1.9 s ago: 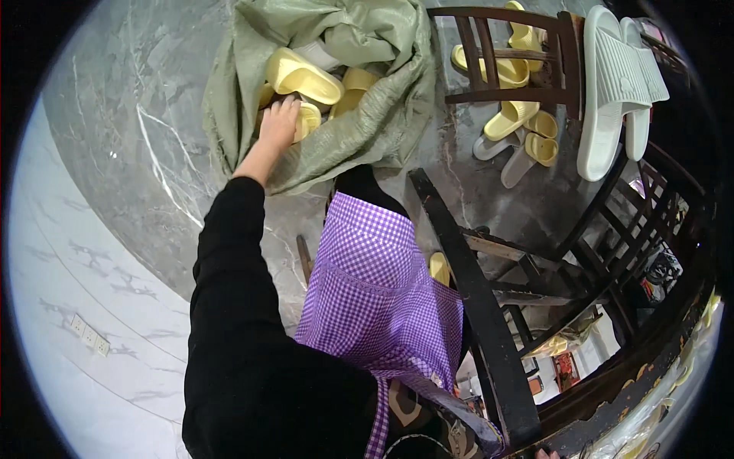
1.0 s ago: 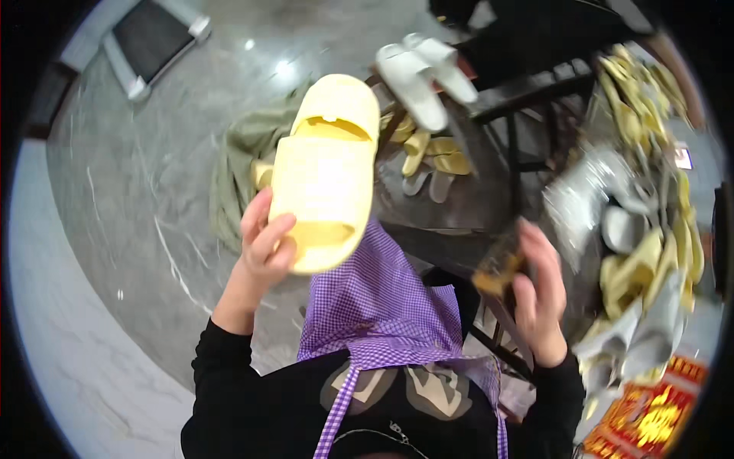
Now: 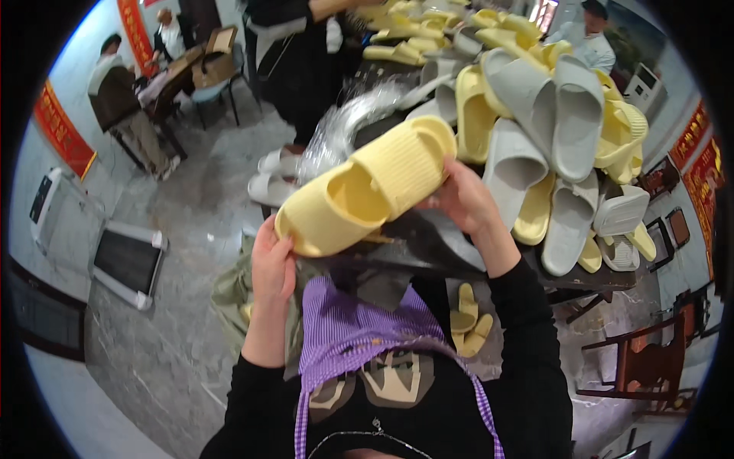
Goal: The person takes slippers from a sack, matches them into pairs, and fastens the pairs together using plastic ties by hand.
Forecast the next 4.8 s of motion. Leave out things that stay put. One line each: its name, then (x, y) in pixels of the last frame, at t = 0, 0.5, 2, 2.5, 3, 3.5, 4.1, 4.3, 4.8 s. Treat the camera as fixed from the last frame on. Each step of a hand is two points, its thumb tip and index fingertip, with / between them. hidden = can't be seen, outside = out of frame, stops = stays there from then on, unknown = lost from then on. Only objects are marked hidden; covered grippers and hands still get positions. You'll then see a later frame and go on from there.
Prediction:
yellow slipper: (330, 216) (331, 219) (310, 232) (313, 241) (286, 210) (311, 216) (327, 224) (327, 226) (351, 219)
yellow slipper: (404, 164) (392, 185) (353, 198) (349, 201) (392, 189) (467, 179) (452, 183) (457, 170) (439, 199)
left hand: (287, 235)/(282, 211) (278, 212)/(275, 199) (265, 223)/(271, 205) (261, 232)/(265, 212) (249, 230)/(254, 214) (239, 221)/(249, 206) (283, 255)/(274, 227) (283, 244)/(281, 225) (381, 149)/(375, 150)
right hand: (447, 155)/(425, 156) (461, 186)/(447, 170) (440, 195)/(434, 179) (437, 196)/(431, 177) (474, 184)/(468, 166) (551, 163)/(542, 149) (536, 184)/(527, 157) (519, 182)/(514, 153) (457, 100)/(454, 99)

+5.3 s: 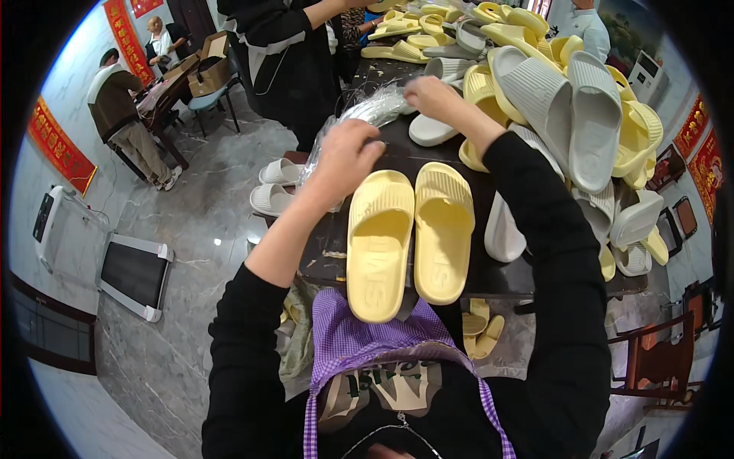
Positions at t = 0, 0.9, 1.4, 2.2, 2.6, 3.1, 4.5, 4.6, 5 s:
yellow slipper: (443, 232) (443, 232) (443, 232) (443, 232) (443, 232) (443, 232) (445, 249) (445, 253) (444, 256)
thin clear plastic tie: hidden (440, 27) (503, 68) (437, 194) (450, 228) (453, 188) (412, 205) (412, 209) (407, 214)
bundle of clear plastic ties: (361, 118) (360, 137) (363, 155) stops
left hand: (381, 149)/(375, 134) (372, 142)/(361, 123) (351, 109)/(342, 95) (417, 222)/(416, 228) (405, 264)/(404, 273) (447, 224)/(451, 227) (373, 240)/(387, 240) (373, 240)/(385, 244) (384, 250)/(391, 262)
right hand: (409, 101)/(408, 98) (436, 27)/(438, 29) (505, 64)/(503, 69) (471, 180)/(460, 172) (498, 197)/(486, 189) (451, 148)/(452, 144) (433, 169)/(436, 166) (431, 171)/(434, 168) (417, 168)/(417, 171)

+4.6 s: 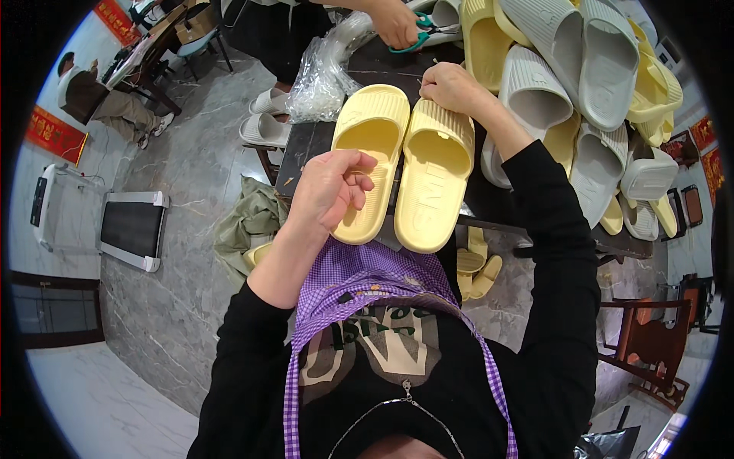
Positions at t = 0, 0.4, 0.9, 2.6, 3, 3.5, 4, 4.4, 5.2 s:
yellow slipper: (369, 151) (369, 151) (369, 155) (371, 149) (373, 148) (367, 158) (367, 166) stops
yellow slipper: (436, 172) (435, 176) (440, 186) (421, 192) (416, 188) (425, 180) (427, 188) stops
thin clear plastic tie: (400, 124) (395, 130) (396, 108) (401, 99) (403, 96) (414, 79) (422, 89) stops
left hand: (355, 154)/(368, 159) (367, 165)/(374, 178) (378, 140)/(386, 148) (416, 95)/(423, 95) (394, 105)/(404, 102) (409, 89)/(409, 85) (414, 97)/(412, 96) (420, 92)/(419, 91) (417, 88)/(414, 86)
right hand: (424, 88)/(428, 86) (408, 84)/(409, 88) (397, 91)/(398, 98) (398, 98)/(394, 101) (408, 94)/(406, 100) (419, 76)/(415, 78) (431, 87)/(425, 85) (432, 92)/(434, 92) (428, 92)/(433, 90)

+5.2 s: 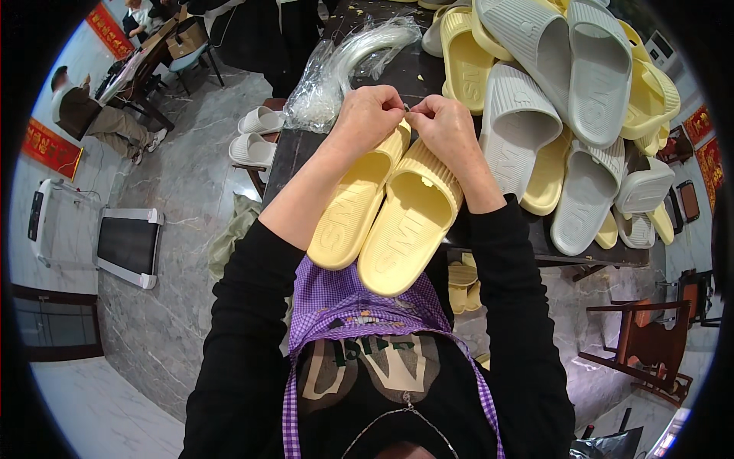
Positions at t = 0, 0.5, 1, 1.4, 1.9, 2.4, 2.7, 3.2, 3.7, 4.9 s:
yellow slipper: (353, 199) (354, 199) (351, 200) (351, 199) (350, 202) (349, 191) (354, 192) (430, 45) outside hidden
yellow slipper: (411, 218) (410, 219) (410, 220) (412, 218) (414, 223) (410, 215) (416, 213) (543, 60) outside hidden
green woven sack: (233, 233) (233, 233) (233, 233) (233, 233) (233, 233) (233, 233) (233, 233) (233, 233) (233, 233) (245, 269)
left hand: (399, 111)/(397, 109) (401, 110)/(402, 105) (402, 116)/(405, 116) (405, 120)/(407, 120) (406, 123)/(406, 122) (365, 119)/(362, 108) (321, 239)/(314, 213) (376, 69)/(382, 48) (345, 143)/(361, 128) (274, 299)/(278, 302)
right hand: (411, 114)/(417, 112) (415, 114)/(420, 113) (418, 115)/(421, 116) (419, 117)/(422, 118) (416, 122)/(419, 110) (445, 134)/(449, 124) (433, 264)/(428, 265) (576, 104)/(560, 123) (624, 60)/(606, 56) (275, 212)/(259, 204)

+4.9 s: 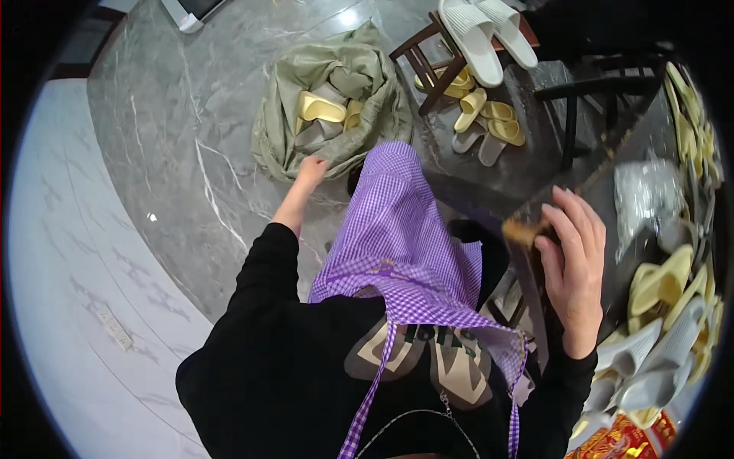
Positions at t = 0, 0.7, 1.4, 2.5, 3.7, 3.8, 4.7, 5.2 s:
yellow slipper: (321, 109) (321, 109) (318, 109) (370, 115) stops
yellow slipper: (353, 115) (353, 115) (353, 115) (354, 116) (313, 119) (297, 119) (542, 215) (607, 305)
left hand: (327, 162)/(326, 166) (359, 130)/(351, 130) (346, 116)/(347, 120) (358, 136)/(343, 122) (324, 138)/(324, 135) (311, 133)/(310, 130) (474, 222)/(525, 264) (581, 252)/(591, 228)
right hand: (551, 239)/(556, 216) (589, 227)/(589, 217) (619, 326)/(612, 314) (625, 374)/(619, 353) (575, 206)/(573, 194) (566, 196)/(567, 185) (655, 193)/(646, 157) (648, 337)/(653, 318)

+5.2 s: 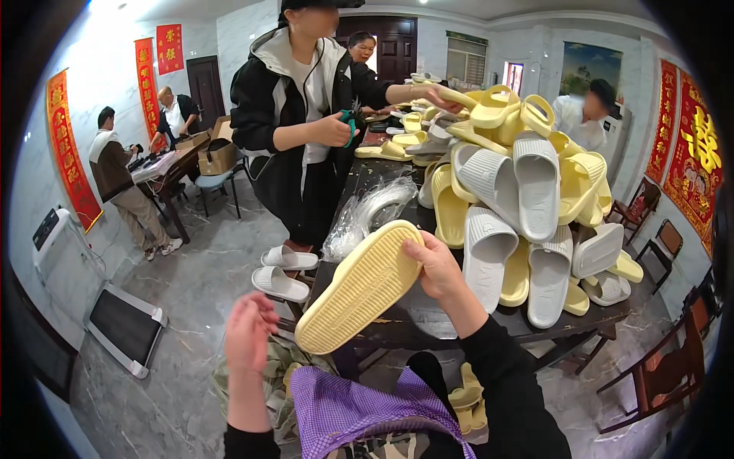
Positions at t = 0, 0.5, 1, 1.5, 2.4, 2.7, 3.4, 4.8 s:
green woven sack: (275, 384) (275, 384) (275, 384) (275, 384) (275, 384) (275, 384) (275, 384) (249, 387)
yellow slipper: (360, 287) (349, 285) (341, 285) (338, 290) (294, 303) (263, 353) (279, 374) (268, 393)
left hand: (253, 305)/(263, 297) (155, 233)/(186, 110) (130, 370)/(116, 278) (249, 327)/(248, 311) (255, 348)/(263, 341) (244, 408)/(253, 401) (250, 439)/(238, 445) (202, 402)/(206, 404)
right hand: (405, 241)/(398, 236) (420, 235)/(412, 228) (421, 234)/(413, 230) (404, 252)/(394, 250) (356, 275)/(348, 270) (294, 357)/(285, 336) (290, 371)/(297, 369) (233, 338)/(233, 340)

